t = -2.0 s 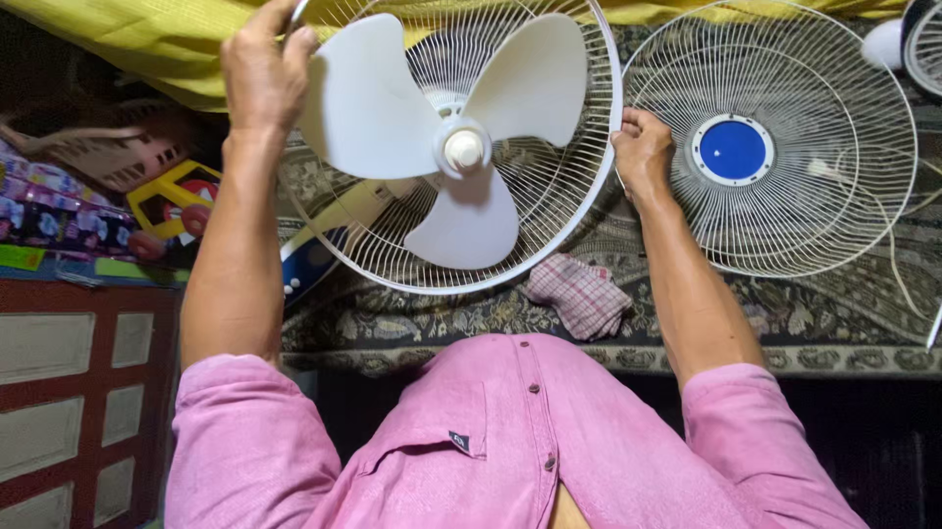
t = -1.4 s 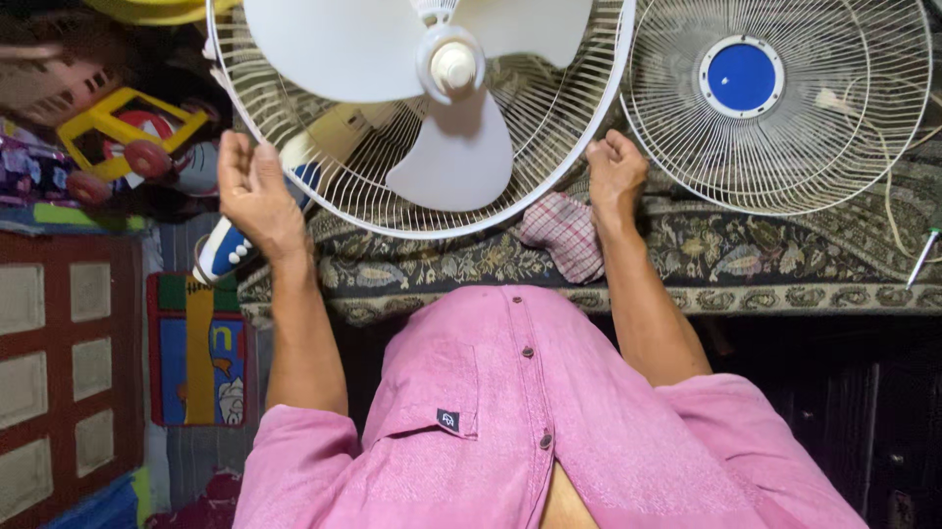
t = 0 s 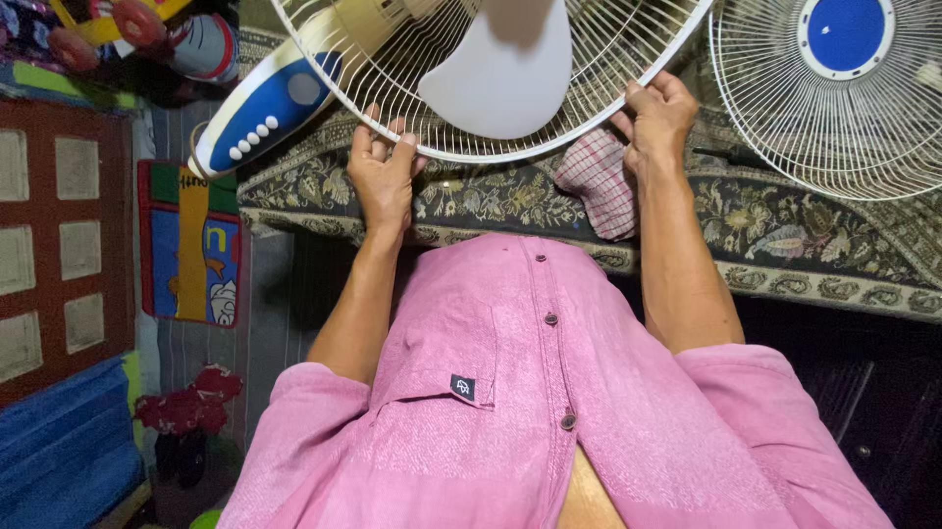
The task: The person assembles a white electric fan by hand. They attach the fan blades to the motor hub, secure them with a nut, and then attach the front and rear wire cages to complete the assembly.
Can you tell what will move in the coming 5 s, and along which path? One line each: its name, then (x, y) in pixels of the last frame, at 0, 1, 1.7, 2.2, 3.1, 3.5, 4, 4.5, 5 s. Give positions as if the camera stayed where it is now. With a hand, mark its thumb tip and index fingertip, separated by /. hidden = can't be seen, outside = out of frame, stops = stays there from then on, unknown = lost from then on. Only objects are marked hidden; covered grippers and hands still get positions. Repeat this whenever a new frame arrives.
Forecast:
white electric fan with blades and rear cage: (497, 18) outside outside outside outside outside outside outside outside
left hand: (408, 136)/(375, 106) (341, 75)/(319, 49) outside outside outside outside outside stops
right hand: (634, 88)/(636, 73) (639, 88)/(641, 74) (636, 88)/(639, 73) (633, 90)/(641, 73) (669, 51)/(689, 28) outside outside outside outside

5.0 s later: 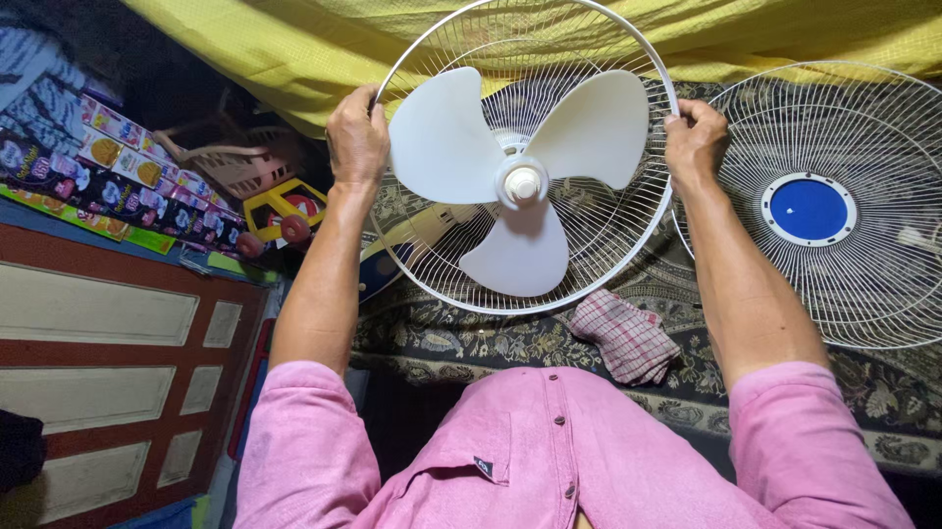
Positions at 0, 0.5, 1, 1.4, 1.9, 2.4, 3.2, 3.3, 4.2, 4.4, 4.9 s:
white electric fan with blades and rear cage: (521, 184) (528, 181) (539, 176) (518, 173) (529, 185) stops
front wire cage with blue center cap: (808, 209) (808, 209) (808, 209) (808, 209) (808, 209) (808, 209) (867, 227) (866, 225) outside (924, 245) (758, 224)
left hand: (378, 104)/(379, 88) (373, 113)/(362, 89) (371, 212)/(337, 190) (390, 261)/(364, 239) (397, 260)/(373, 240) (622, 298)/(623, 268) (796, 333)/(823, 313) (805, 340)/(817, 328) (874, 201)/(887, 201) (711, 170)/(726, 176) (510, 217)/(528, 214)
right hand: (672, 121)/(674, 110) (680, 131)/(686, 115) (666, 177)/(683, 156) (652, 198)/(667, 179) (641, 221)/(649, 205) (743, 298)/(758, 284) (900, 357)/(918, 343) (911, 354)/(926, 339) outside outside outside

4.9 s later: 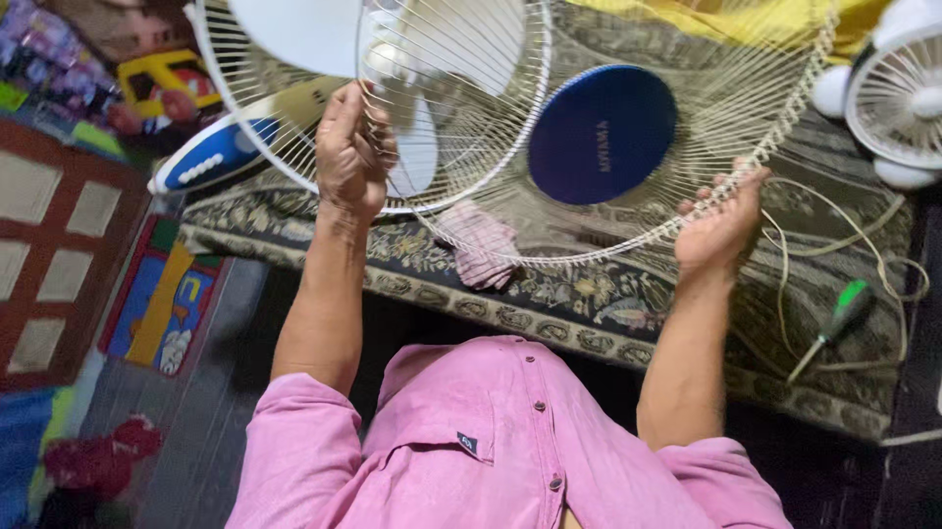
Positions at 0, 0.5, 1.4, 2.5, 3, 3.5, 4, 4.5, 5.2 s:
white electric fan with blades and rear cage: (386, 62) (386, 62) (386, 62) (402, 84) (406, 83) (403, 79) (413, 76) stops
front wire cage with blue center cap: (602, 134) (436, 148) (450, 68) (448, 87) (442, 97) (432, 105) (439, 99) stops
left hand: (347, 87)/(367, 88) (120, 99)/(152, 117) (39, 68)/(70, 44) (227, 178)/(218, 157) (243, 170)/(216, 161) (244, 178)/(221, 166) (237, 176)/(226, 163) (235, 178)/(230, 161) (234, 175)/(224, 157)
right hand: (770, 173)/(737, 160) (581, 39)/(592, 36) (571, 35)/(575, 33) (523, 61)/(532, 78) (517, 78)/(544, 75) (504, 79)/(534, 68) (515, 76)/(538, 65) (512, 74)/(549, 65) (507, 74)/(521, 62)

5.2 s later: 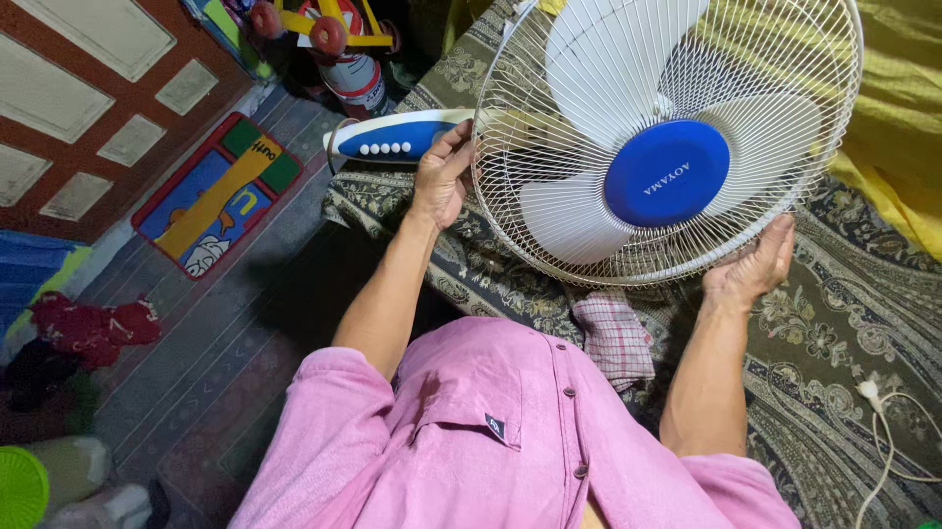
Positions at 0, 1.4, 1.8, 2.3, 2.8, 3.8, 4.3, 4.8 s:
white electric fan with blades and rear cage: (645, 138) (649, 135) (649, 136) (649, 136) (643, 128) (623, 141) (638, 127) (640, 125)
front wire cage with blue center cap: (667, 173) (673, 173) (668, 173) (665, 171) (649, 163) (626, 156) (644, 154) (649, 156)
left hand: (473, 146)/(471, 124) (478, 148)/(476, 121) (475, 146)/(469, 121) (472, 146)/(469, 122) (461, 138)/(468, 138) (460, 167)/(460, 163) (468, 166)/(466, 139) (470, 169)/(464, 142)
right hand: (784, 220)/(781, 206) (792, 219)/(789, 205) (784, 216)/(797, 213) (788, 214)/(805, 209) (777, 226)/(782, 214) (735, 241)/(743, 230) (747, 236)/(746, 219) (749, 242)/(762, 225)

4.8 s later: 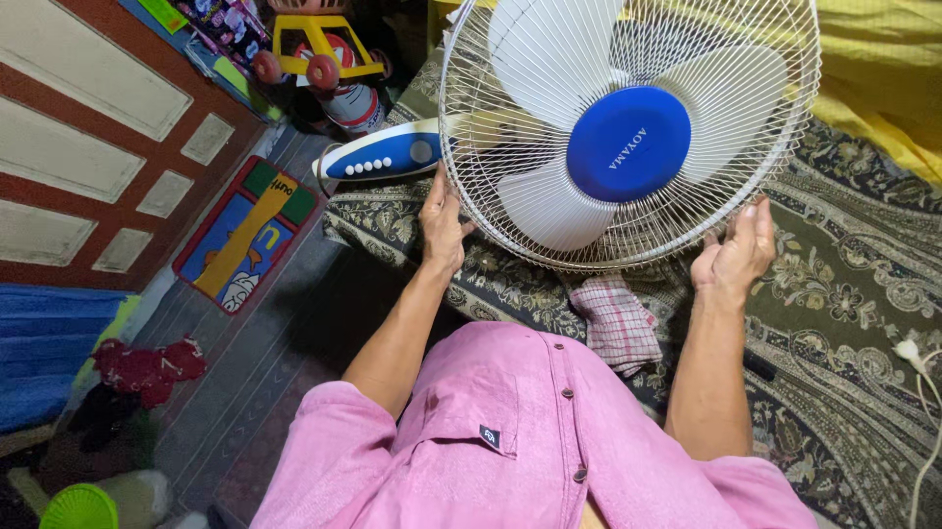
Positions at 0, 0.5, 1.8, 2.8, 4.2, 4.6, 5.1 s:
white electric fan with blades and rear cage: (611, 115) (618, 126) (608, 135) (584, 151) stops
front wire cage with blue center cap: (629, 143) (639, 147) (627, 149) (590, 156) stops
left hand: (453, 184)/(445, 159) (460, 192)/(446, 160) (455, 197)/(446, 172) (485, 199)/(453, 166) stops
right hand: (750, 213)/(762, 194) (753, 213)/(766, 196) (742, 220)/(754, 210) (699, 232)/(713, 220) (707, 234)/(722, 219) stops

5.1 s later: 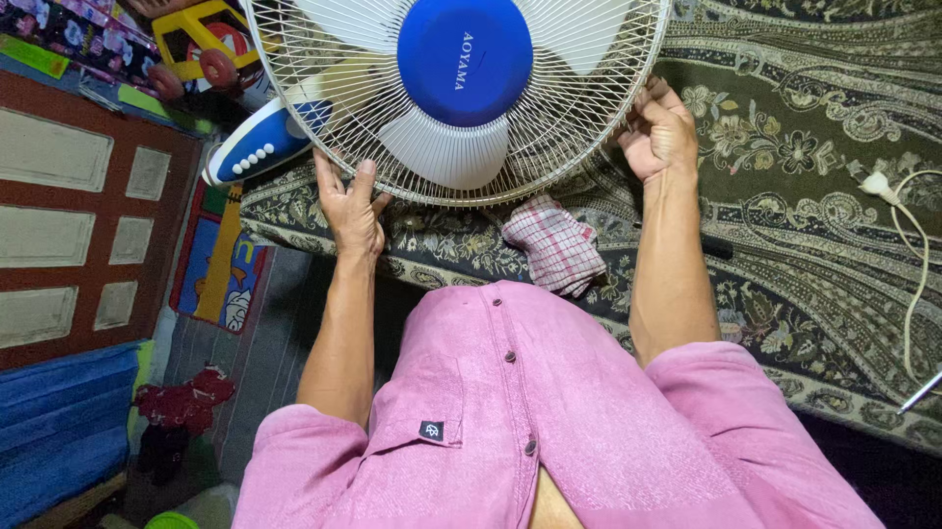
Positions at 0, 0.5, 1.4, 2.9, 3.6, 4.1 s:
white electric fan with blades and rear cage: (455, 53) (454, 55) (452, 46) (458, 22) (460, 14) (466, 8)
front wire cage with blue center cap: (464, 57) (464, 60) (461, 54) (480, 37) (482, 35) (493, 43)
left hand: (369, 162)/(315, 139) (371, 164)/(320, 137) (373, 168)/(317, 140) (359, 162)/(328, 140) (367, 162)/(330, 138) (367, 164)/(337, 139)
right hand: (639, 94)/(645, 79) (640, 91)/(646, 78) (637, 84)/(646, 73) (685, 35)/(669, 40) (607, 47)/(693, 4) (693, 4)/(694, 3)

